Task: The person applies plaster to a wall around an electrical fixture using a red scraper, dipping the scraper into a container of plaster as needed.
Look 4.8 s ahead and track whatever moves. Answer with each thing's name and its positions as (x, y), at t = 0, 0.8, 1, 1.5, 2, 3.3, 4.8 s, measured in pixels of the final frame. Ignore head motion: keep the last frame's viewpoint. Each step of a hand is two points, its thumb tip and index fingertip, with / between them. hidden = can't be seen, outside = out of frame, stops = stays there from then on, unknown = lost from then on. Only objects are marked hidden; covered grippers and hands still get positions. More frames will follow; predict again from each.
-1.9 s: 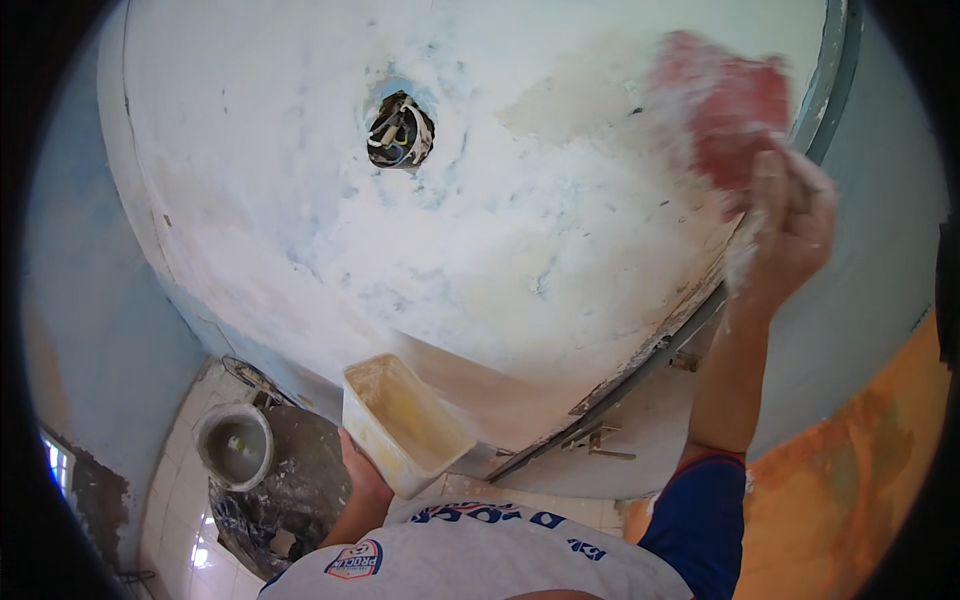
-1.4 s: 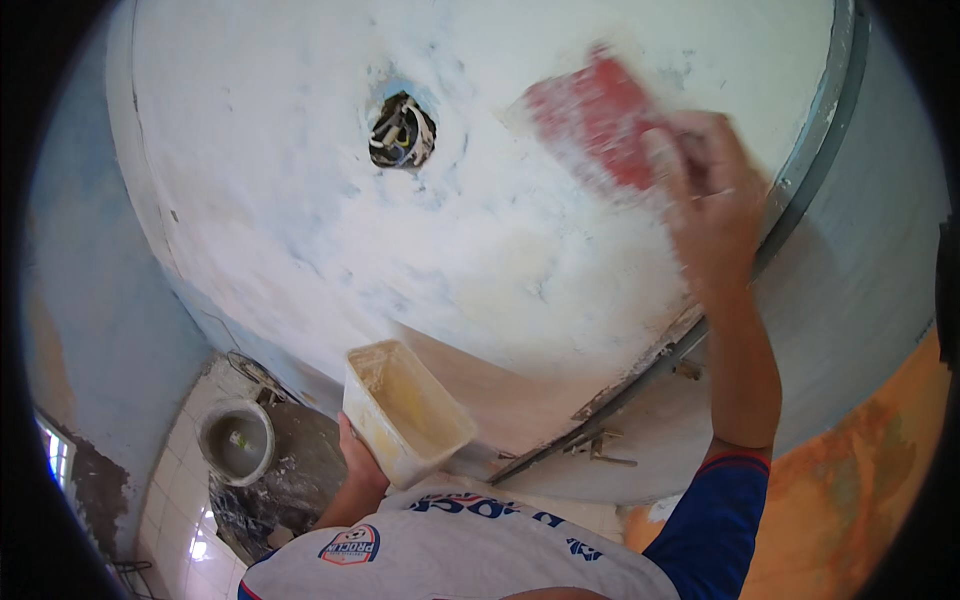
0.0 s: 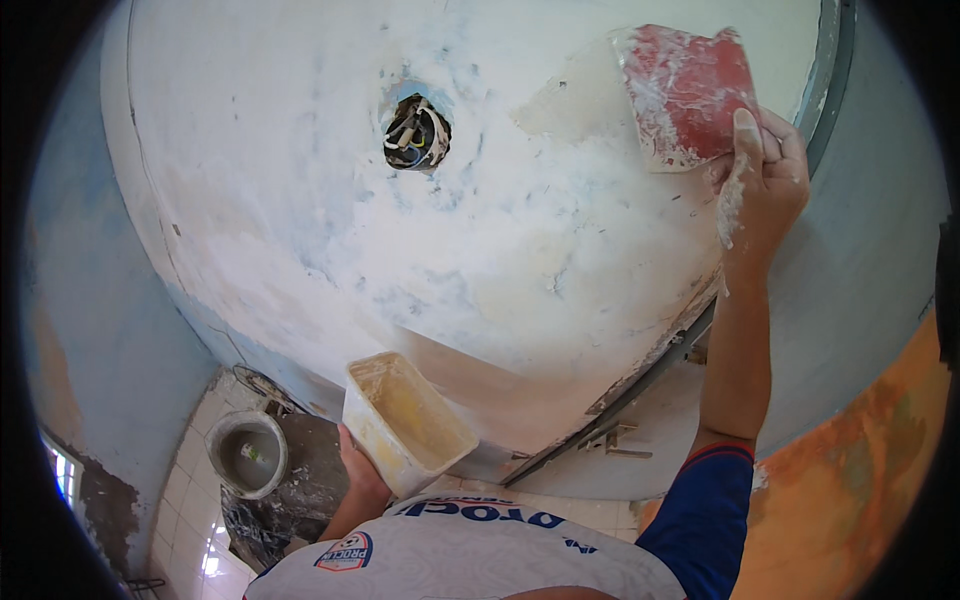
red plastic scraper: (686, 96) (687, 104) (639, 116) (628, 115) (711, 94) (642, 161) (476, 497)
rectangular plastic plaster tub: hidden (403, 427) (406, 427) (396, 429) (397, 430) (386, 434) (391, 486)
right hand: (736, 112)/(739, 106) (732, 125)/(732, 123) (700, 127)/(700, 126) (685, 129)/(687, 128) (742, 130)/(744, 129) (639, 209)/(649, 199) (531, 494)/(535, 486)

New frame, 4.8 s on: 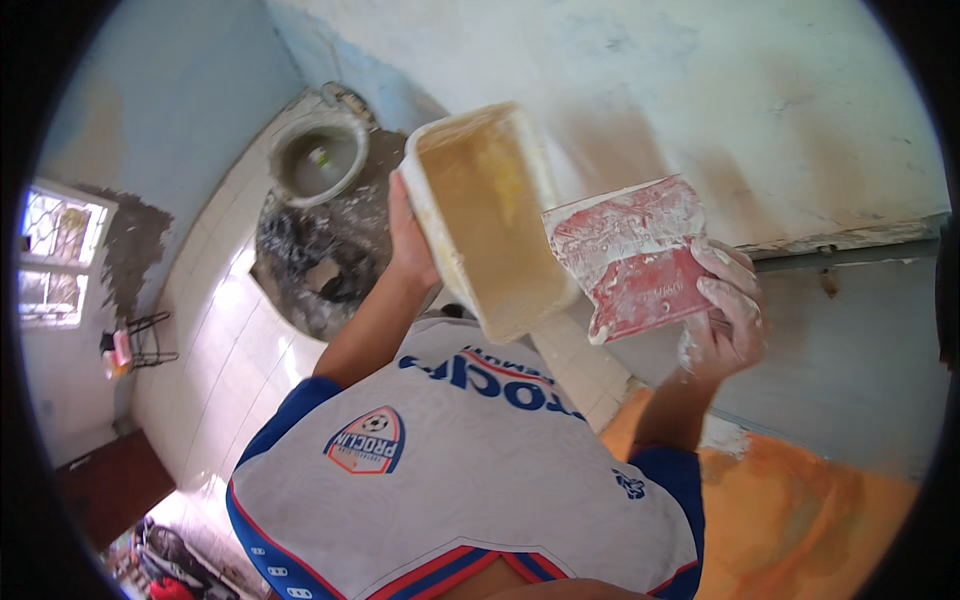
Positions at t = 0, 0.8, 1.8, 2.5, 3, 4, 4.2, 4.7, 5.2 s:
red plastic scraper: (630, 258) (634, 331) (704, 313) (807, 184) (831, 180) (821, 167) (842, 170) (827, 146) (810, 152)
rectangular plastic plaster tub: (487, 217) (600, 278) (612, 268) (584, 222) (580, 222) (572, 222) (575, 221) (579, 228) (578, 230)
left hand: (390, 176)/(456, 154) (542, 165)/(614, 191) (567, 195)/(612, 207) (542, 146)/(588, 168) unknown
right hand: (693, 287)/(709, 278) (674, 346)/(668, 337) (741, 333)/(754, 330) (818, 226)/(820, 222) (839, 218)/(842, 217) (843, 203)/(850, 199) (847, 205)/(853, 200) (858, 182)/(860, 177) (848, 183)/(849, 178)

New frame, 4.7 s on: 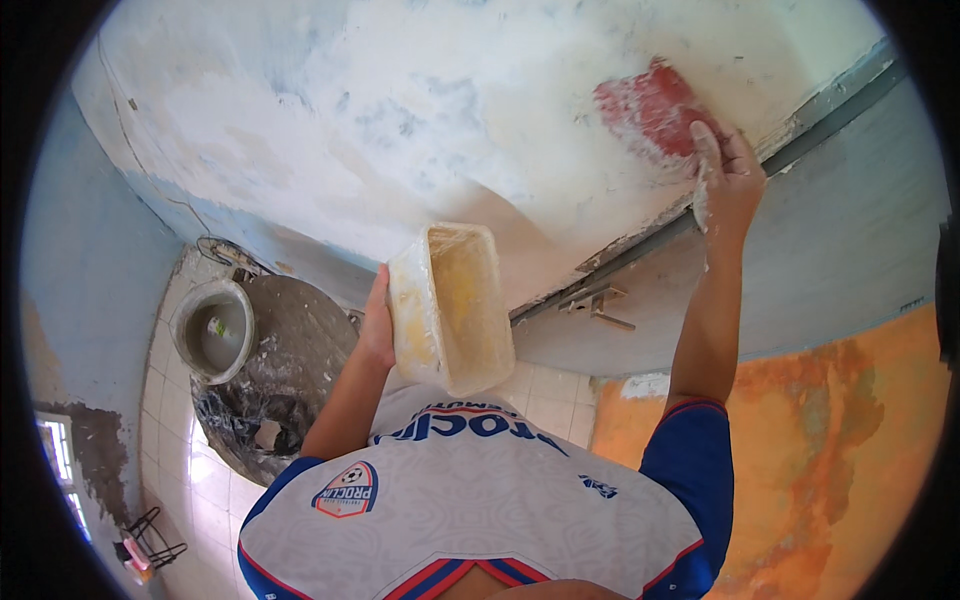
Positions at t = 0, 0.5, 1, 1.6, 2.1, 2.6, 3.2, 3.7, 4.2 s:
red plastic scraper: (651, 112) (636, 127) (636, 141) (621, 139) (666, 123) (634, 118) (627, 133) (665, 116) (637, 117)
rectangular plastic plaster tub: (451, 307) (451, 310) (442, 297) (430, 281) (431, 283) (431, 285) hidden hidden (443, 289)
right hand: (697, 130)/(699, 121) (687, 135)/(688, 127) (685, 156)/(690, 145) (676, 153)/(681, 144) (701, 142)/(701, 133) (686, 139)/(687, 127) (689, 147)/(692, 137) (696, 138)/(699, 127) (688, 130)/(692, 119)

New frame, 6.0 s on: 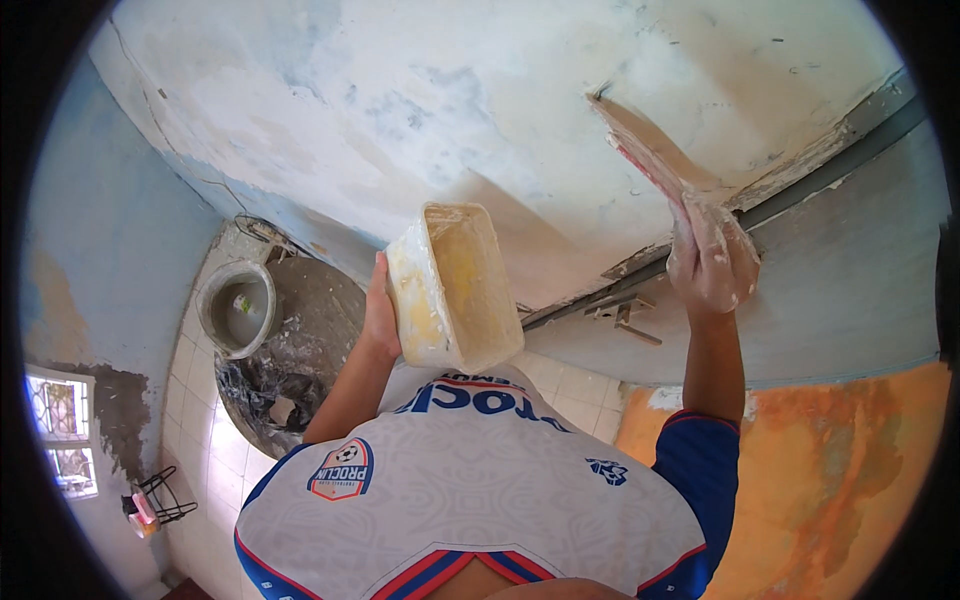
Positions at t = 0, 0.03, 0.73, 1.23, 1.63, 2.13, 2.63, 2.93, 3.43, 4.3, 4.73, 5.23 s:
red plastic scraper: (641, 150) (642, 156) (679, 130) (668, 115) (701, 132) (693, 111) (415, 318) (383, 352) (384, 378) (686, 168) (691, 140) (710, 132)
rectangular plastic plaster tub: (454, 286) (455, 286) (456, 285) (458, 283) (463, 289) (443, 291) (398, 297) (405, 336) (407, 336) (471, 270) (464, 271) (458, 271)
left hand: (382, 254)/(429, 247) (382, 255)/(429, 247) (383, 252)/(431, 245) (386, 249)/(434, 243) (391, 251)/(441, 246) (369, 262)/(417, 254) (318, 260)/(371, 234) (337, 259)/(388, 257) (349, 260)/(395, 267) (390, 218)/(450, 216) unknown
right hand: (675, 210)/(677, 196) (675, 213)/(676, 200) (727, 154)/(731, 139) (715, 145)/(725, 128) (755, 146)/(759, 132) (751, 129)/(759, 118) (466, 352)/(463, 341) (425, 380)/(414, 367) (433, 383)/(410, 376) (730, 207)/(734, 194) (740, 174)/(746, 161) (744, 172)/(755, 157)

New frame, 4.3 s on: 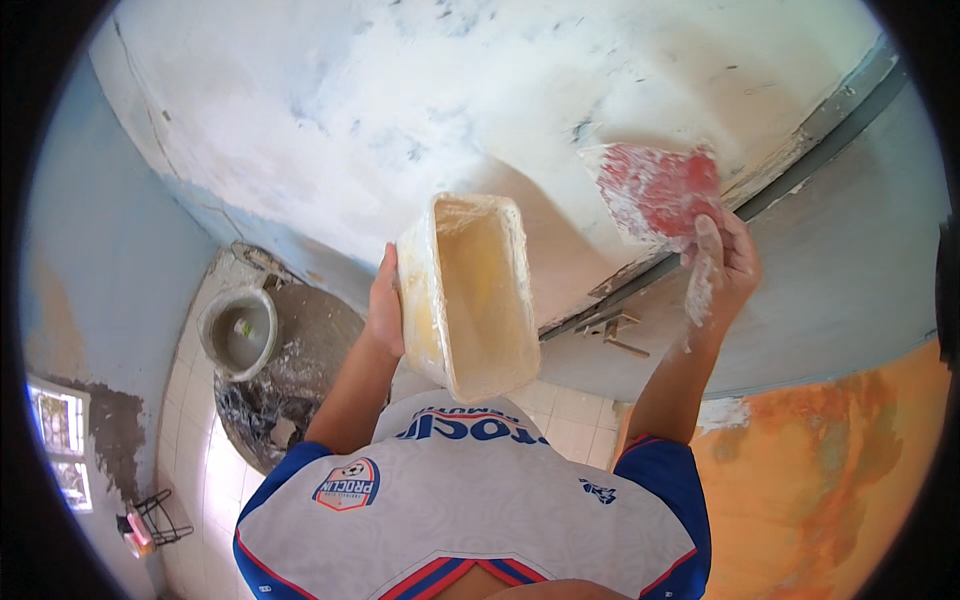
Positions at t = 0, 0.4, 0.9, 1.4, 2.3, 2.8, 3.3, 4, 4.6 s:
red plastic scraper: (655, 190) (661, 165) (677, 156) (648, 154) (634, 149) (643, 154) (645, 139) (693, 121) (654, 124)
rectangular plastic plaster tub: (466, 294) (461, 295) (454, 295) (453, 296) (451, 300) (452, 307) (444, 299) (448, 303) (451, 305)
right hand: (697, 222)/(700, 210) (706, 191)/(711, 179) (709, 189)/(719, 175) (692, 178)/(699, 164) (684, 169)/(690, 157) (694, 179)/(701, 169) (695, 160)/(701, 147) (716, 155)/(722, 143) (706, 154)/(711, 140)

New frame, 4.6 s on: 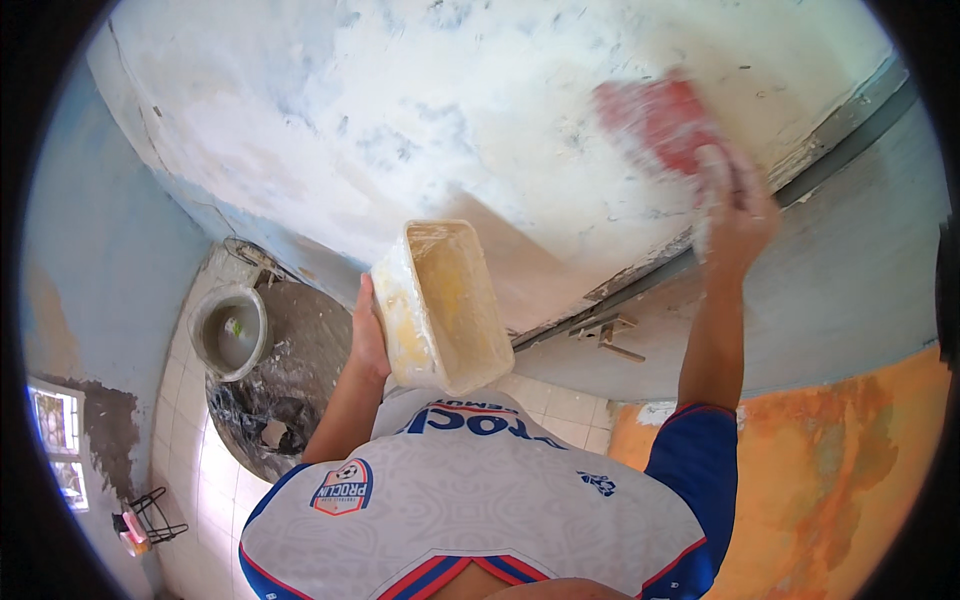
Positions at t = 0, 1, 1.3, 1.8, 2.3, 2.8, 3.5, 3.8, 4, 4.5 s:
red plastic scraper: (655, 122) (618, 149) (651, 141) (648, 129) (767, 101) (711, 138) (644, 159) (655, 156) (661, 133) (644, 136)
rectangular plastic plaster tub: (441, 307) (418, 336) (401, 353) (389, 362) (386, 365) (388, 346) (392, 321) (394, 303) (398, 295) hidden
left hand: (367, 276)/(411, 267) (344, 308)/(388, 297) (327, 329)/(370, 318) (318, 342)/(359, 330) (314, 345)/(355, 331) unknown
right hand: (710, 155)/(715, 140) (709, 168)/(717, 153) (702, 167)/(707, 158) (692, 167)/(701, 157) (773, 156)/(773, 148) (739, 167)/(737, 158) (707, 176)/(709, 165) (708, 180)/(712, 167) (700, 168)/(709, 153) (699, 164)/(703, 151)

